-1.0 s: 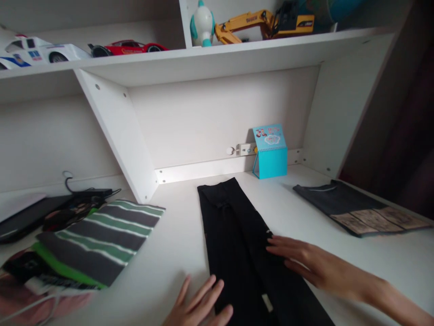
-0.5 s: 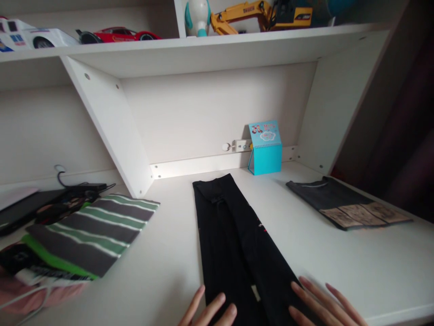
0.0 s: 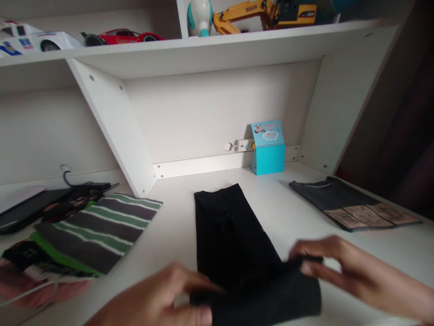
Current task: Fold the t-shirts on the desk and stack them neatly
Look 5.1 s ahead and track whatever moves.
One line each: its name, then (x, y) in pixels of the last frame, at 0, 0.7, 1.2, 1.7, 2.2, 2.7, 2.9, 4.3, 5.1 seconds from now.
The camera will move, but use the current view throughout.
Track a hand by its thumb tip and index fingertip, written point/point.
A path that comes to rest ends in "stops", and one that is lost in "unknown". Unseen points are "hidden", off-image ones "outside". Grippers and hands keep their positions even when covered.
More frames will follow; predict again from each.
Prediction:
black t-shirt with sequin print: (241, 258) (227, 217) (229, 217) (216, 171) (220, 209) (230, 201) (234, 209) (242, 217) (243, 219)
left hand: (199, 309)/(210, 293) (201, 193)/(202, 192) (201, 195)/(200, 193) (190, 163)/(190, 160) (191, 190)/(193, 184) (228, 211)/(229, 204) (224, 208)/(225, 200) (235, 230)/(231, 214) (215, 218)/(215, 220)
right hand: (305, 265)/(286, 253) (230, 192)/(233, 192) (236, 190)/(239, 187) (239, 150)/(241, 149) (231, 176)/(227, 178) (241, 194)/(237, 194) (248, 220)/(248, 214) (263, 217)/(261, 203) (262, 209)/(266, 206)

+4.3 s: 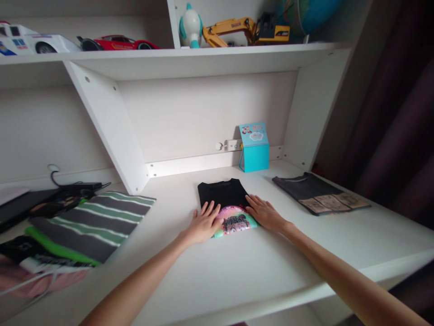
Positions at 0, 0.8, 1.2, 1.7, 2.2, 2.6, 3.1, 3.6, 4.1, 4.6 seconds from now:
black t-shirt with sequin print: (227, 205) (228, 206) (233, 206) (310, 182) (322, 195) (322, 198) (313, 195) stops
green and gray striped t-shirt: (97, 224) (97, 224) (97, 224) (97, 224) (97, 224) (97, 224) (98, 222) (96, 223) (157, 178) (219, 212)
left hand: (222, 219)/(220, 206) (205, 210)/(205, 213) (214, 206)/(214, 206) (284, 186)/(279, 171) (308, 202)/(299, 192) (191, 195)/(192, 193) (141, 205)/(146, 201) (146, 204)/(147, 204) (201, 186)/(212, 181) (230, 273)/(238, 260)
right hand: (247, 208)/(247, 197) (247, 202)/(251, 199) (249, 198)/(247, 195) (320, 170)/(316, 166) (314, 179)/(317, 171) (291, 189)/(293, 183) (251, 186)/(248, 181) (236, 203)/(232, 198) (223, 210)/(223, 173) (253, 264)/(249, 269)

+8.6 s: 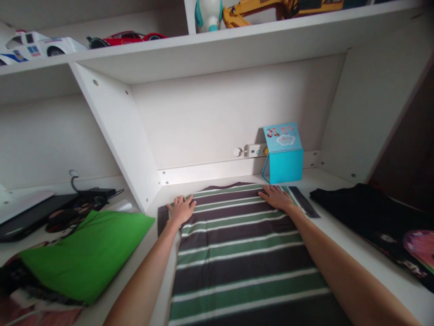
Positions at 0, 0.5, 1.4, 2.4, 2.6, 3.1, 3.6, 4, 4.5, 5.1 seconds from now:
green and gray striped t-shirt: (244, 249) (242, 249) (244, 257) (264, 259) (270, 259) (270, 257) (259, 266) (251, 252) (249, 256) (251, 257)
left hand: (194, 201)/(192, 196) (179, 201)/(176, 199) (164, 198)/(162, 200) (187, 174)/(188, 172) (214, 171)/(211, 169) (220, 197)/(216, 188) (213, 207)/(209, 198) (201, 200)/(203, 193) (204, 200)/(201, 193) (209, 208)/(202, 193)
right hand: (260, 193)/(263, 186) (245, 196)/(244, 188) (204, 222)/(204, 208) outside outside outside/(243, 312) (230, 264)/(228, 262) (228, 203)/(227, 196) (226, 203)/(230, 202) (238, 191)/(242, 186)

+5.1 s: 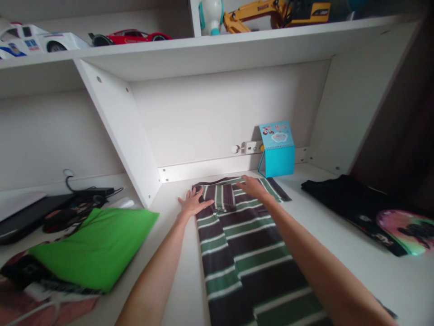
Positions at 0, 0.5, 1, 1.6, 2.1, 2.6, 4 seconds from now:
green and gray striped t-shirt: (252, 243) (258, 243) (254, 248) (242, 252) (241, 246) (239, 242) (236, 239)
left hand: (212, 201)/(204, 188) (215, 204)/(212, 192) (198, 187)/(199, 184) (206, 195)/(208, 194) (204, 197)/(205, 194) (218, 200)/(210, 191) (209, 192)/(200, 186)
right hand: (238, 185)/(242, 180) (277, 194)/(278, 195) (228, 179)/(223, 174) (292, 298)/(278, 270) (294, 322)/(284, 311) (227, 191)/(224, 186) (238, 234)/(234, 211)

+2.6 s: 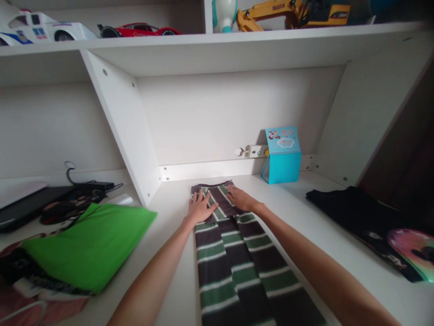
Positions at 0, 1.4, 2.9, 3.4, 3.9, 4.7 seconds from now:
green and gray striped t-shirt: (237, 249) (235, 246) (238, 279) (236, 274) (258, 300) (235, 231)
left hand: (218, 204)/(210, 193) (209, 195)/(200, 187) (233, 240)/(223, 211) outside outside (209, 200)/(206, 200)
right hand: (228, 195)/(225, 189) (237, 242)/(234, 216) outside/(250, 316) outside outside (247, 194)/(251, 198)

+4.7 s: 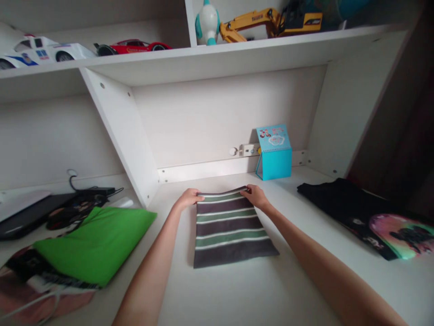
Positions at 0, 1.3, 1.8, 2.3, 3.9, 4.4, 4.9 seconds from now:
green and gray striped t-shirt: (231, 226) (229, 241) (235, 228) (297, 237) (384, 214) (378, 215) (379, 218)
left hand: (206, 199)/(203, 199) (183, 201)/(186, 194) (203, 200)/(206, 190) (247, 245)/(260, 225) (333, 211)/(342, 202) (322, 218)/(327, 200) unknown
right hand: (242, 191)/(245, 194) (233, 232)/(220, 228) (250, 224)/(244, 214) (323, 224)/(319, 222) (392, 200)/(393, 195) unknown

